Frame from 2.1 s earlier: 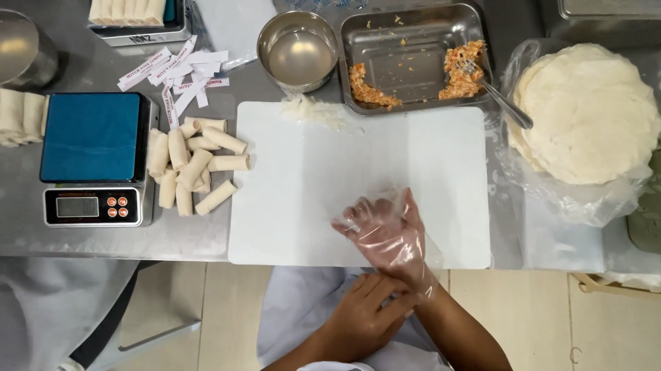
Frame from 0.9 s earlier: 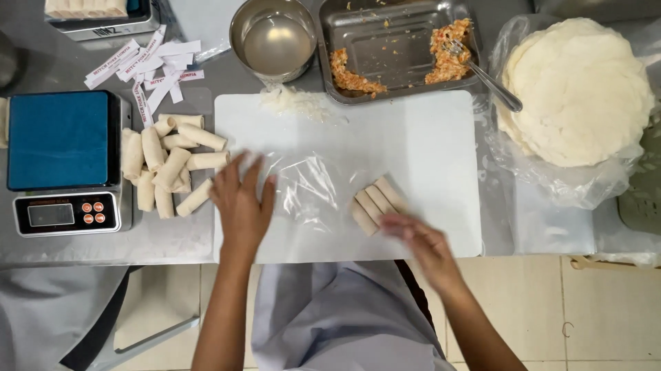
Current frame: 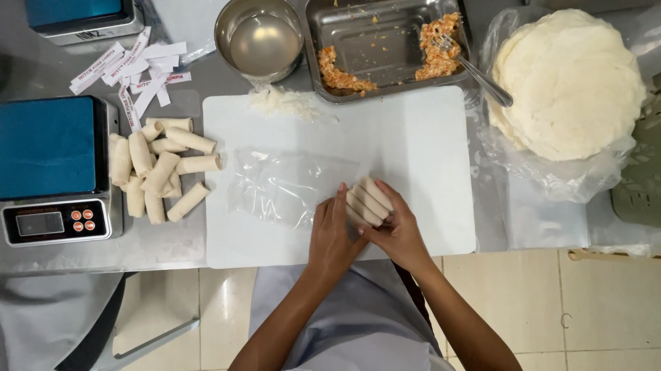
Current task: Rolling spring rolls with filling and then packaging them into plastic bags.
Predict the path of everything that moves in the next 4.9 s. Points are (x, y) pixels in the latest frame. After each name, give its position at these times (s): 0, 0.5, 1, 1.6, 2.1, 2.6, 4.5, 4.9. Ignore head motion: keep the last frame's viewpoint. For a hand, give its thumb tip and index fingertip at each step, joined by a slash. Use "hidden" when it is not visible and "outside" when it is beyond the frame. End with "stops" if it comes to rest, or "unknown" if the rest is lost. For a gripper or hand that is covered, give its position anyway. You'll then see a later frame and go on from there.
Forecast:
clear plastic bag: (291, 189) (288, 191) (302, 178) (325, 182) (369, 195) (372, 201) (338, 224) (336, 225)
bunch of four spring rolls: (369, 202) (404, 193) (360, 205) (354, 196) (356, 178) (365, 172) (337, 209) (334, 210)
left hand: (373, 227)/(339, 186) (328, 215)/(332, 210) (353, 224)/(357, 223) (392, 233)/(391, 243) (415, 262)/(421, 264) (384, 264)/(388, 258) (390, 267)/(391, 273) (392, 272)/(386, 282)
right hand: (359, 230)/(378, 181) (397, 216)/(426, 174) (356, 231)/(371, 191) (363, 210)/(380, 178) (352, 202)/(378, 155) (372, 186)/(376, 154) (347, 230)/(353, 236) (351, 234)/(350, 241)

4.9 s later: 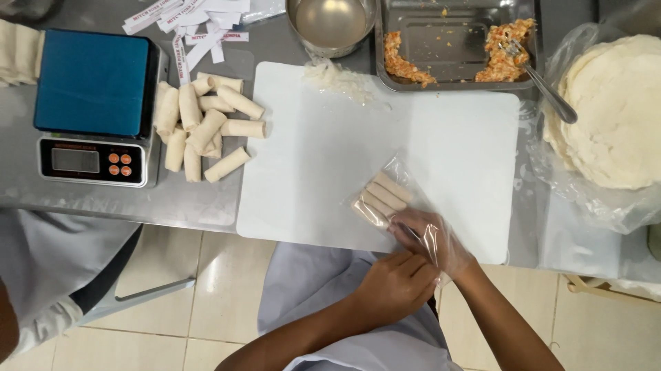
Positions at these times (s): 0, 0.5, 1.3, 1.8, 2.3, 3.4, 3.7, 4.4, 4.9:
clear plastic bag: (408, 214) (401, 215) (416, 207) (419, 208) (417, 210) (419, 206) (419, 206) (408, 214) (418, 213)
left hand: (433, 272)/(425, 281) (428, 275)/(424, 284) (376, 220)/(360, 186) (390, 200)/(372, 175) (390, 193)/(375, 171) (388, 184)/(375, 171) (388, 184)/(376, 171) (391, 182)/(379, 159) (198, 95)/(200, 81)
right hand: (399, 227)/(392, 234) (386, 223)/(385, 221) (404, 227)/(403, 213) (414, 215)/(417, 192) (409, 221)/(407, 196) (404, 218)/(396, 178) (402, 212)/(395, 178) (451, 253)/(432, 221) (520, 252)/(506, 218)

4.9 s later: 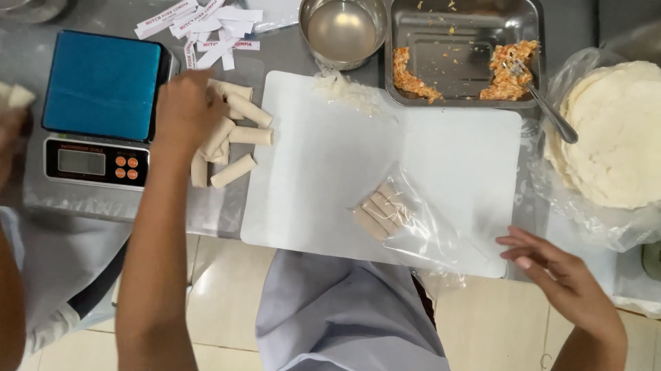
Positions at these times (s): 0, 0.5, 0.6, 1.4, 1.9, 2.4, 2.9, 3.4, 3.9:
single spring roll: (215, 91) (195, 76) (183, 72) (174, 111) (158, 101) (225, 139) (300, 181) (327, 208) (337, 215)
single spring roll: (201, 112) (201, 112) (201, 112) (201, 112) (201, 112) (205, 104) (331, 179) (368, 221) (361, 209)
left hand: (210, 99)/(213, 86) (195, 78)/(192, 70) (171, 57)/(168, 52) (183, 118)/(167, 124) (176, 104)/(164, 116) (209, 113)/(190, 115) (319, 180)/(319, 164) (303, 186)/(337, 172) (323, 200)/(340, 176)
right hand: (523, 265)/(510, 231) (502, 252)/(491, 219) (495, 248)/(483, 214) (468, 244)/(458, 216) (467, 243)/(457, 215) (466, 241)/(458, 214) (375, 225)/(377, 187) (361, 238)/(381, 193) (362, 226)/(368, 194)

